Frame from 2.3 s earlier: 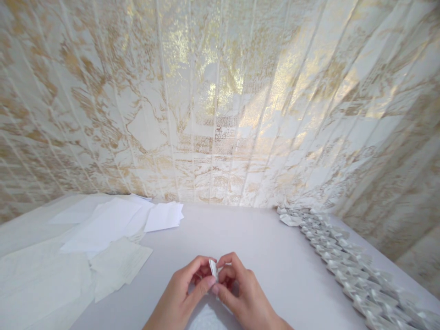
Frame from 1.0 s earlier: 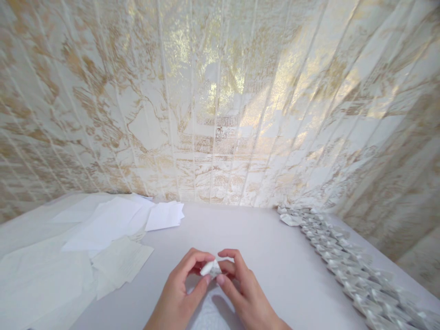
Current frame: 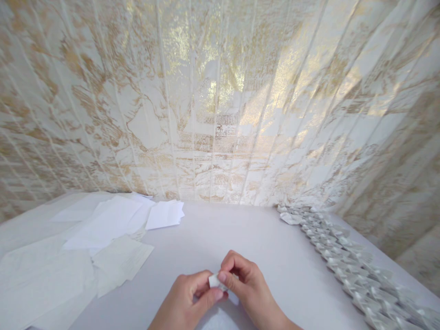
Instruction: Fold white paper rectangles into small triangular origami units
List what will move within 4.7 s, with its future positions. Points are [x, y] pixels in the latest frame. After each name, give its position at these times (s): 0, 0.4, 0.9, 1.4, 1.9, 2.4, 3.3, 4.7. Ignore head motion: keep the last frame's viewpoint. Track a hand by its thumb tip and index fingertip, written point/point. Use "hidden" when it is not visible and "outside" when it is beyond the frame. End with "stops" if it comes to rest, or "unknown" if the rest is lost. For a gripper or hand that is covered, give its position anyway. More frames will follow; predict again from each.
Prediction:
folded white paper origami unit: [217, 282] [219, 284] [218, 297] [225, 297] [219, 299] [219, 295] [218, 297] [215, 329]
left hand: [224, 287]/[215, 308] [222, 289]/[221, 308] [206, 312]/[217, 295] [214, 308]/[215, 301] [208, 293]/[212, 298] [209, 293]/[222, 282] [211, 293]/[212, 296] outside
right hand: [217, 273]/[224, 283] [219, 274]/[225, 286] [217, 284]/[216, 285] [243, 302]/[228, 292] [227, 291]/[224, 292] [236, 291]/[224, 279] [230, 287]/[224, 292] outside

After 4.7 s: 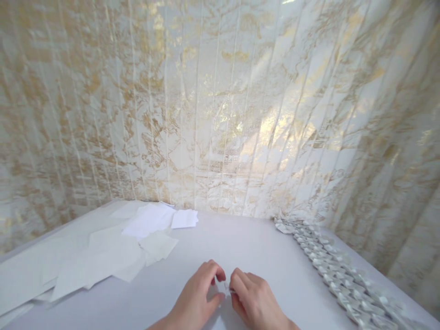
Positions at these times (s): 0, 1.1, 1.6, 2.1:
folded white paper origami unit: [223, 288] [227, 318] [226, 317] [226, 312]
left hand: [216, 298]/[223, 289] [218, 314]/[220, 324] [216, 317]/[222, 312] [220, 316]/[226, 305]
right hand: [235, 292]/[228, 296] [234, 310]/[236, 319] [235, 315]/[234, 312] [232, 322]/[228, 303]

